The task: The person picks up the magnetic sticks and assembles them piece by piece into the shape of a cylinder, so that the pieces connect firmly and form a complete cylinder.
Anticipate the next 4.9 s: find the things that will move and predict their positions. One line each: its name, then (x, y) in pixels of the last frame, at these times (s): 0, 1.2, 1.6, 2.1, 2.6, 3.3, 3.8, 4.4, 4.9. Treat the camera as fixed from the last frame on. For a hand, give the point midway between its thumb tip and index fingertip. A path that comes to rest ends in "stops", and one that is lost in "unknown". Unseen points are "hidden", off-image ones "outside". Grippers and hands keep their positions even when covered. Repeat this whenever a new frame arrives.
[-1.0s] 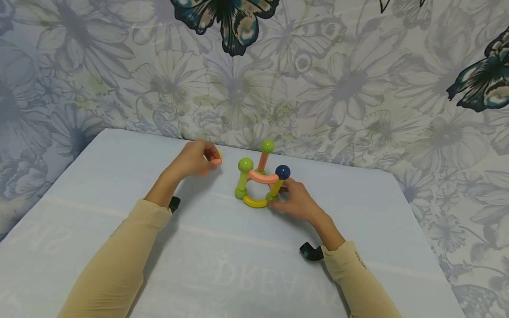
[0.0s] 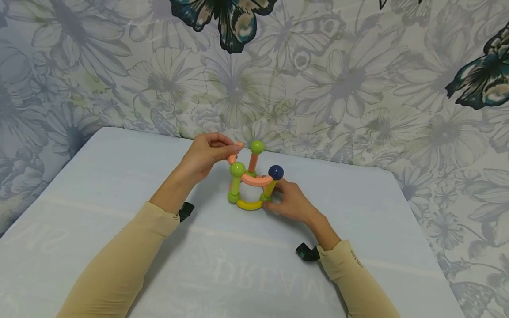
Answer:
magnetic stick and ball structure: hidden (253, 179) (254, 177) (257, 179) (258, 180) (259, 180) (258, 181) (258, 179) (263, 173)
pink curved magnetic stick: (234, 152) (239, 153) (237, 154) (239, 164) (242, 171) (241, 168) (241, 169) (241, 168) (254, 170)
left hand: (231, 147) (235, 166) (238, 169) (238, 171) (237, 175) (238, 176) (237, 179) stops

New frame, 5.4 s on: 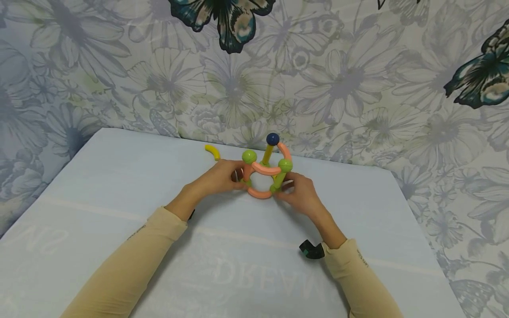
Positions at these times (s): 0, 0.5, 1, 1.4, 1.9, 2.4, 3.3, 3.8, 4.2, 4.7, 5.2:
pink curved magnetic stick: (266, 170) (279, 170) (288, 169) (287, 170) (287, 170) (284, 171) (270, 177) stops
yellow curved magnetic stick: (213, 150) (213, 150) (213, 150) (217, 156) (206, 161) (212, 161) (239, 156) (239, 155) (242, 155) stops
left hand: (240, 184) (244, 190) (247, 190) (214, 158) (198, 160) (209, 158) (234, 151) (234, 151) (236, 152) (231, 169) (241, 191)
right hand: (270, 188) (275, 181) (276, 178) unknown

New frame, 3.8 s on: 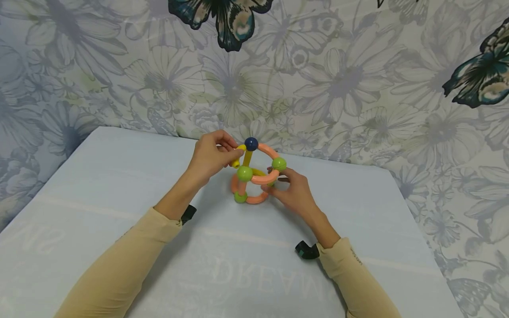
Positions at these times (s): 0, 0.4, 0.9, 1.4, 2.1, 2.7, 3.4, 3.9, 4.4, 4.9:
pink curved magnetic stick: (266, 179) (266, 179) (266, 179) (266, 179) (262, 171) (273, 174) (277, 166) (281, 151) (276, 147) (276, 143)
yellow curved magnetic stick: (238, 154) (240, 154) (242, 152) (242, 152) (239, 148) (241, 160) (243, 163) (253, 164) (255, 166) (261, 164)
left hand: (232, 150) (234, 151) (230, 168) (239, 191) (237, 165) (236, 169) (237, 169) (235, 171) stops
right hand: (259, 178) (261, 167) (261, 169) (261, 173) (259, 179) (265, 184) (248, 197) (257, 190) (259, 188) (262, 183)

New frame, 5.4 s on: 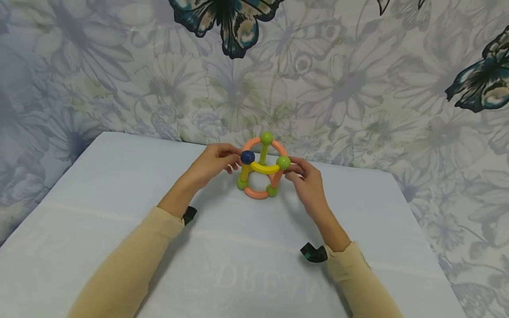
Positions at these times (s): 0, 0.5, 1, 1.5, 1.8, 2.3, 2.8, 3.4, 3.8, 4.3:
left hand: (235, 158) (244, 145) (244, 144) (246, 143) (246, 144) (241, 161) (233, 176) (245, 169) (246, 169) (244, 178)
right hand: (278, 165) (280, 153) (279, 152) (279, 152) (277, 151) (263, 165) (269, 162) (267, 160) (267, 160) (267, 185)

